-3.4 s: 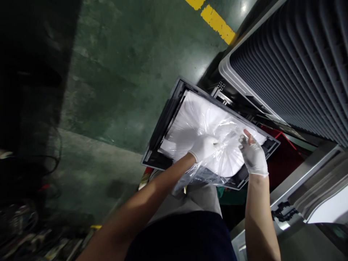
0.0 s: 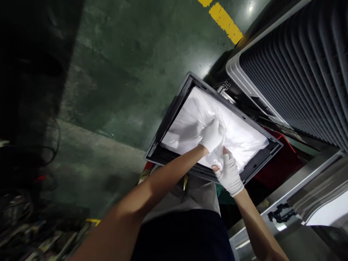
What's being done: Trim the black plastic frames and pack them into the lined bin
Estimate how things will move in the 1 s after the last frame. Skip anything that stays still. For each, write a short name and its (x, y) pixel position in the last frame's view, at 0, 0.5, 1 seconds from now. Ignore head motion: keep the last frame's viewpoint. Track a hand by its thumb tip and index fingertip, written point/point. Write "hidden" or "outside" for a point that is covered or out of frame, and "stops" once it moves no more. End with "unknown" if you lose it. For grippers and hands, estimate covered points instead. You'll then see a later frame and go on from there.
right hand: (215, 162)/(223, 147) (229, 153)/(234, 139) (213, 151)/(215, 148)

